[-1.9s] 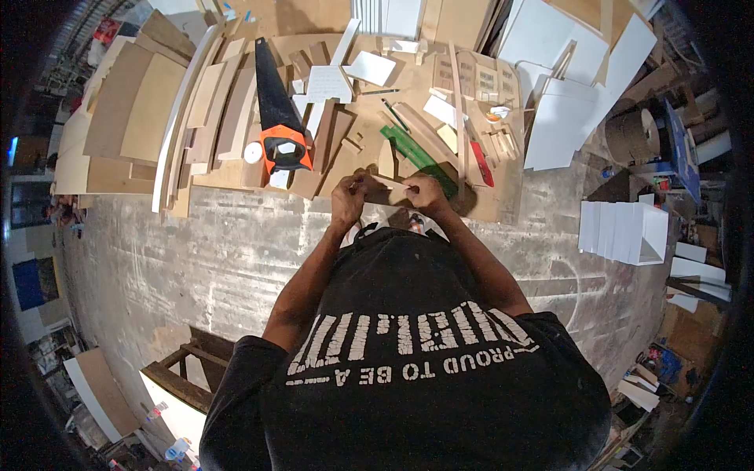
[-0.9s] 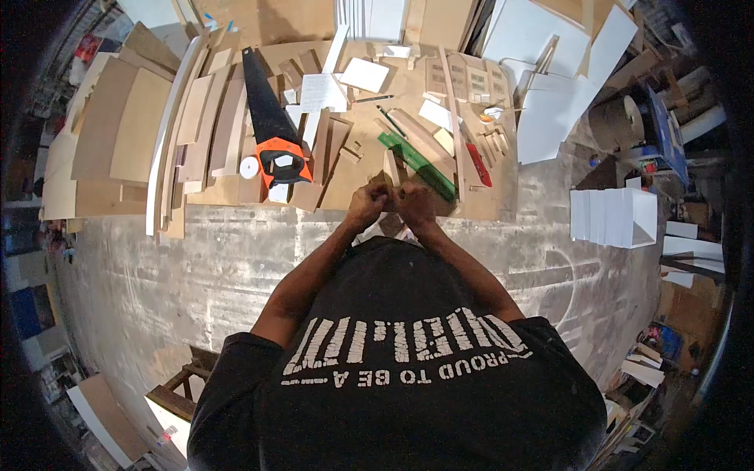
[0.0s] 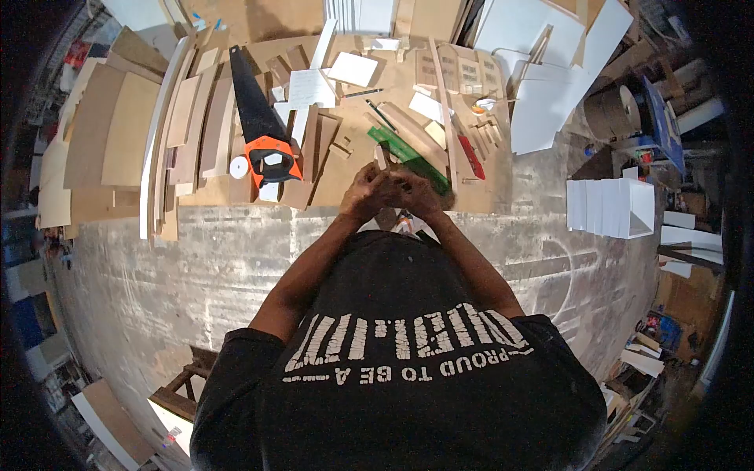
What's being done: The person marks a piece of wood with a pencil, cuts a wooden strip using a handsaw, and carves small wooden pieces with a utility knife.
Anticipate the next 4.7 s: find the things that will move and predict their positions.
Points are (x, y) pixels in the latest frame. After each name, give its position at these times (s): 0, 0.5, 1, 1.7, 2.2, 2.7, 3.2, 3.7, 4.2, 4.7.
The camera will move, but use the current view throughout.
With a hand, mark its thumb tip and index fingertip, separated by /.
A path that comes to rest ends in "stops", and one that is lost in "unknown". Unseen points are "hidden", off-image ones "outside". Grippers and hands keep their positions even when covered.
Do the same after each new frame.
right hand: (389, 189)/(390, 175) (393, 194)/(391, 180) (394, 192)/(389, 178) (375, 150)/(379, 143) (378, 149)/(379, 143) stops

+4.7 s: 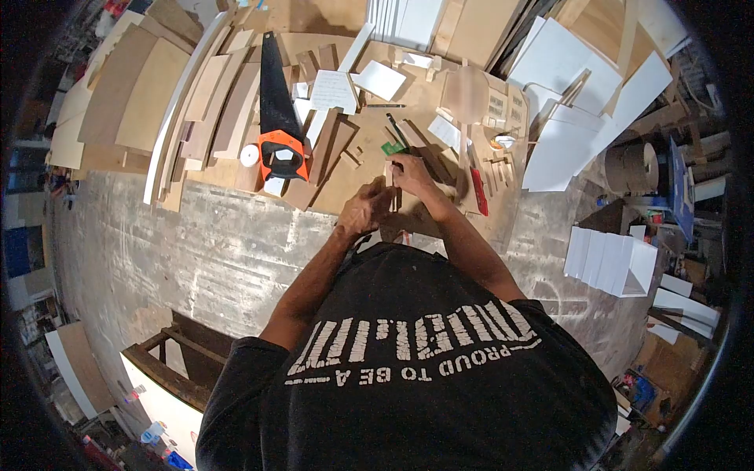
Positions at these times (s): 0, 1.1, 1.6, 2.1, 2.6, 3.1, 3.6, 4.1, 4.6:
tapered wooden piece: (389, 179) (388, 178) (387, 179) (385, 183) (377, 191) (384, 193) (362, 181) (371, 179) (375, 176)
small narrow wooden block: (395, 185) (393, 184) (391, 183) (391, 185) (386, 193) (391, 196) (371, 183) (380, 180) (382, 177)
left hand: (388, 214)/(393, 188) (386, 211)/(393, 192) (385, 213)/(389, 190) (382, 214)/(388, 193) (383, 218)/(372, 179) (391, 193)/(393, 186) (354, 153)/(378, 148) (360, 148)/(375, 148) (376, 157)/(377, 165)
right hand: (391, 168)/(387, 160) (389, 177)/(401, 169) (388, 180)/(402, 176) (390, 191)/(392, 184) (384, 207)/(387, 179) (394, 208)/(390, 183) (378, 217)/(378, 188) (384, 213)/(385, 179) (386, 215)/(378, 203)

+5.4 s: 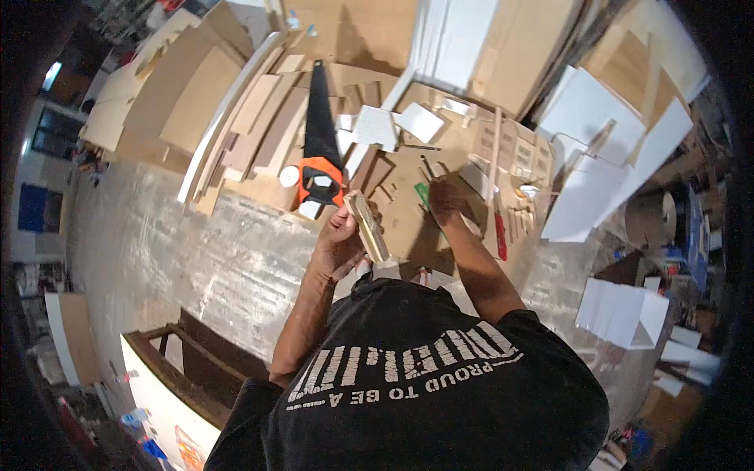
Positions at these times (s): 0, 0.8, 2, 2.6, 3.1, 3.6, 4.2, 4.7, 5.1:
tapered wooden piece: (363, 227) (382, 233) (417, 197) (423, 205) (420, 212) (421, 216) stops
small narrow wooden block: (371, 225) (390, 233) (424, 192) (429, 201) (426, 208) (427, 211) stops
green pencil: (429, 170) (451, 198) (502, 192) (479, 191) (469, 193) (477, 198) (484, 200) (483, 193) (487, 198)
left hand: (350, 224)/(368, 205) (358, 212)/(391, 201) (412, 212)/(413, 185) (398, 217)/(417, 190) (394, 221)/(415, 196) (395, 221)/(416, 198) (397, 218)/(418, 194) stops
right hand: (456, 181)/(457, 181) (416, 203)/(411, 194) (474, 192)/(470, 187) (449, 196)/(448, 190) (441, 205)/(443, 203) (445, 209)/(446, 207) (448, 211)/(450, 206) (445, 207)/(448, 202) (454, 210)/(453, 207)

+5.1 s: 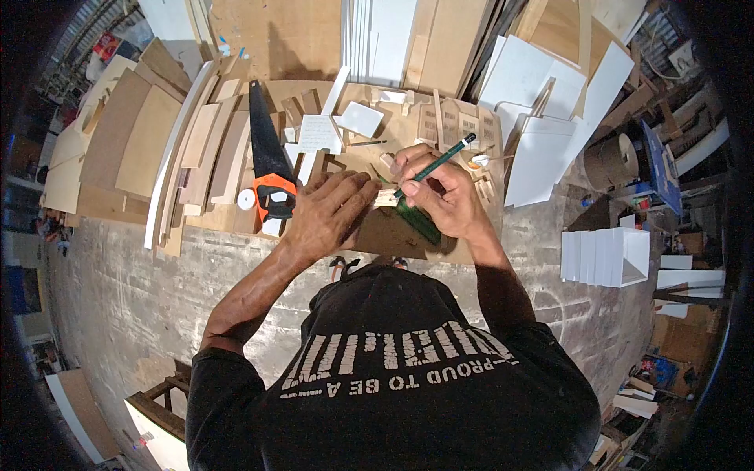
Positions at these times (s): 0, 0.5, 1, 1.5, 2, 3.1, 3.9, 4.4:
tapered wooden piece: (383, 199) (381, 204) (357, 207) (342, 224) (344, 211) (330, 204) (343, 215) (349, 217)
small narrow wooden block: (386, 193) (385, 199) (366, 205) (350, 221) (354, 212) (339, 210) (359, 224) (371, 236)
green pencil: (435, 165) (450, 171) (449, 171) (390, 213) (370, 205) stops
left hand: (361, 208)/(374, 181) (360, 214)/(372, 190) (356, 214)/(359, 188) (322, 205)/(347, 185) (340, 194)/(349, 188) (334, 210)/(336, 187) (344, 210)/(354, 194) (349, 207)/(352, 197)
right hand: (406, 186)/(405, 183) (416, 190)/(415, 188) (422, 197)/(424, 192) (387, 221)/(395, 216) (383, 198)/(380, 190) (341, 198)/(343, 190) (373, 210)/(367, 201) (385, 218)/(378, 212)

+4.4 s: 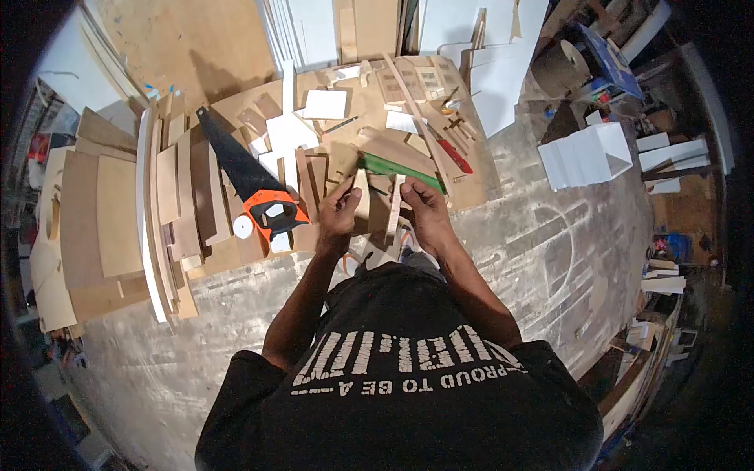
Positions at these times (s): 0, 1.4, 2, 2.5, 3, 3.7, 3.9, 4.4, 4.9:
tapered wooden piece: (360, 200) (417, 197) (354, 200) (349, 208) stops
small narrow wooden block: (395, 210) (426, 195) (410, 178) (416, 178) (381, 198) (395, 215) (396, 223) (387, 230) (386, 227)
red utility knife: (455, 154) (455, 154) (455, 154) (455, 154) (449, 147) (469, 154) (440, 209) (407, 233) (404, 232)
left hand: (359, 190)/(355, 180) (423, 185)/(418, 172) (370, 207)/(357, 192) (415, 175)/(416, 174) (387, 195)/(386, 197) (400, 215)/(403, 218) (399, 221)/(401, 233) (389, 229)/(386, 237) (386, 227)/(385, 232)
right hand: (403, 186)/(392, 184) (423, 179)/(420, 165) (416, 173)/(411, 165) (420, 175)/(415, 172) (455, 157)/(454, 150) (471, 162)/(468, 151) (446, 217)/(440, 210) (412, 236)/(420, 236) (409, 234)/(418, 234)

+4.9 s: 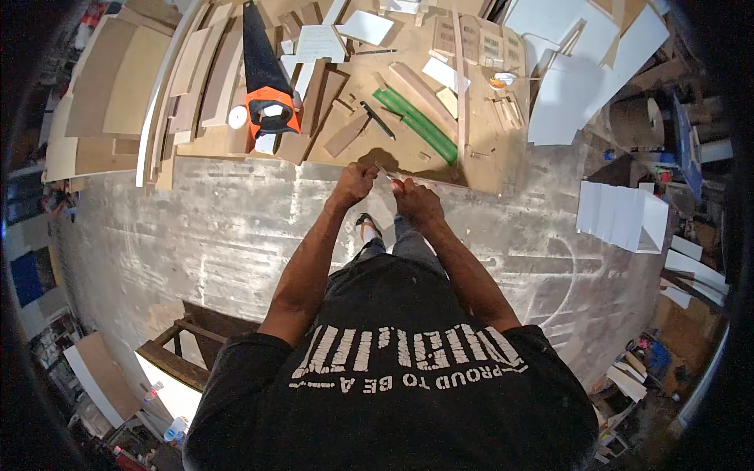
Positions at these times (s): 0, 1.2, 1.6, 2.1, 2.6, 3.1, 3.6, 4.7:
red utility knife: (395, 183) (414, 166) (402, 179) (396, 184) (394, 182) (393, 180) (408, 171) (401, 188)
right hand: (395, 185)/(407, 190) (413, 176)/(407, 177) (406, 183)/(408, 183) (395, 189)/(404, 188) (393, 185)/(402, 185) (394, 184)/(405, 186) (407, 173)/(405, 185) (402, 195)/(409, 189)

